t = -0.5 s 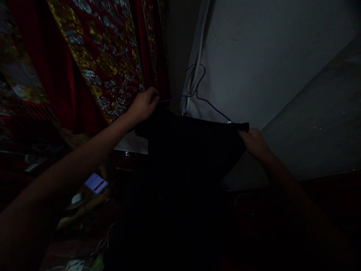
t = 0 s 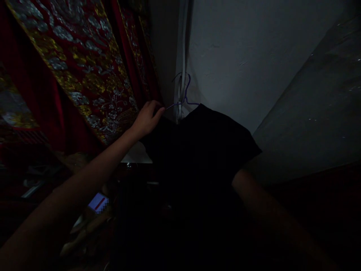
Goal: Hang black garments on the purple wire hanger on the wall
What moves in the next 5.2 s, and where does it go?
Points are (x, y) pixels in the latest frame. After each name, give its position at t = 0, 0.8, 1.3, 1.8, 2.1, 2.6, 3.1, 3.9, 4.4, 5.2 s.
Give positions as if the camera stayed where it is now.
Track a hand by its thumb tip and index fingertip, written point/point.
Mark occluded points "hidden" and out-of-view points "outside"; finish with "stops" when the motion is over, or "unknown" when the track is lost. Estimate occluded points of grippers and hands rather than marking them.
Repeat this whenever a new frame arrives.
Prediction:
black short-sleeved dress: (195, 169) (182, 184) (161, 189) (180, 177) (178, 175) (177, 178) (179, 177) (174, 179) (171, 180) (166, 226)
purple wire hanger: (185, 108) (164, 118) (162, 127) (175, 115) (180, 110) (176, 114) stops
left hand: (165, 110)/(164, 110) (176, 107)/(183, 113) (168, 119)/(162, 128) unknown

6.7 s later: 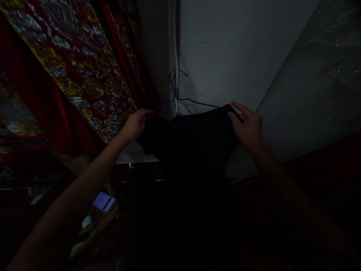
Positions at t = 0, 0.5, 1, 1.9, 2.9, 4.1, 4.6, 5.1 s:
black short-sleeved dress: (192, 173) (190, 168) (188, 159) (169, 167) (176, 168) (178, 163) (182, 171) (172, 175)
purple wire hanger: (178, 107) (174, 106) (174, 94) (190, 112) (182, 108) stops
left hand: (147, 119)/(154, 116) (157, 107)/(160, 103) (151, 103)/(148, 107) (141, 135)/(159, 140) (172, 167)/(170, 166) (189, 177)/(192, 168) (187, 121)/(189, 123) (134, 144)/(137, 146)

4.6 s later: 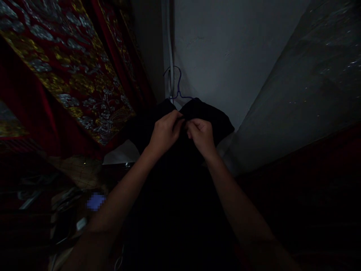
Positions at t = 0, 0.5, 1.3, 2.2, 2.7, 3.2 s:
black short-sleeved dress: (178, 169) (168, 174) (179, 202) (178, 185) (187, 170) (183, 168)
left hand: (182, 119)/(185, 120) (128, 143)/(132, 145) (171, 178)/(176, 175) (152, 120)/(157, 111) (151, 113)/(147, 111) (150, 108)/(144, 107)
right hand: (187, 123)/(184, 129) (180, 159)/(179, 166) (182, 151)/(177, 151) (194, 132)/(195, 139) unknown

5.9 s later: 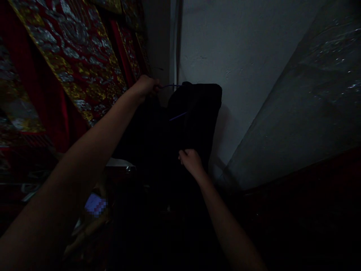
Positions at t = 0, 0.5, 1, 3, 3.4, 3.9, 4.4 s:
black short-sleeved dress: (169, 154) (171, 177) (169, 176) (165, 182) (165, 219) (171, 199) (163, 197)
purple wire hanger: (160, 94) (172, 118) (169, 118) (169, 118) (169, 118) (169, 118) (177, 120)
left hand: (167, 81)/(167, 86) (174, 107)/(173, 112) (168, 192)/(167, 183) (132, 161)/(134, 162) (165, 165)/(167, 166) (169, 184)/(163, 192) (140, 151)/(135, 152)
right hand: (179, 151)/(179, 160) (167, 169)/(168, 182) (168, 181)/(166, 194) (177, 177)/(175, 187) (178, 176)/(173, 174) (186, 143)/(181, 143) (191, 139)/(190, 142)

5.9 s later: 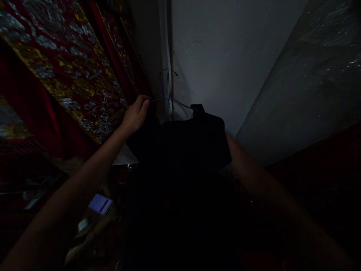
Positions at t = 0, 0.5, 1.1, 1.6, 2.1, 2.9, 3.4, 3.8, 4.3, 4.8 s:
black short-sleeved dress: (180, 173) (193, 163) (176, 160) (158, 165) (169, 162) (168, 166) (169, 167) (172, 171) stops
purple wire hanger: (166, 108) (174, 104) (165, 103) (146, 131) (187, 104) (173, 107) stops
left hand: (151, 103)/(153, 102) (153, 112)/(155, 113) (141, 112)/(144, 113) (161, 113)/(162, 121) (150, 128)/(160, 136) (162, 161)/(166, 164) (157, 166)/(139, 161) (178, 176)/(178, 179) (169, 135)/(167, 124) (167, 117)/(169, 120)

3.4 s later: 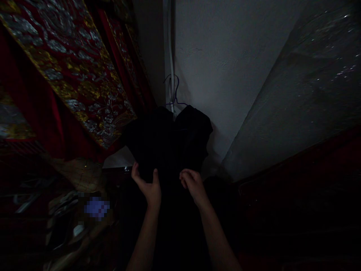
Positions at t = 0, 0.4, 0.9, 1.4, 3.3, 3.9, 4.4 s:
black short-sleeved dress: (169, 169) (172, 174) (174, 172) (175, 174) (166, 177) (174, 211) (175, 188)
left hand: (158, 168)/(140, 163) (178, 178)/(178, 181) (171, 138)/(168, 127) (170, 120)/(171, 122) (135, 144)/(139, 146) (166, 160)/(168, 161) (170, 179)/(171, 175)
right hand: (181, 173)/(180, 179) (177, 163)/(176, 169) (181, 121)/(179, 128) (174, 125)/(174, 133) (183, 162)/(180, 169) (171, 177)/(171, 166) (181, 127)/(179, 124)

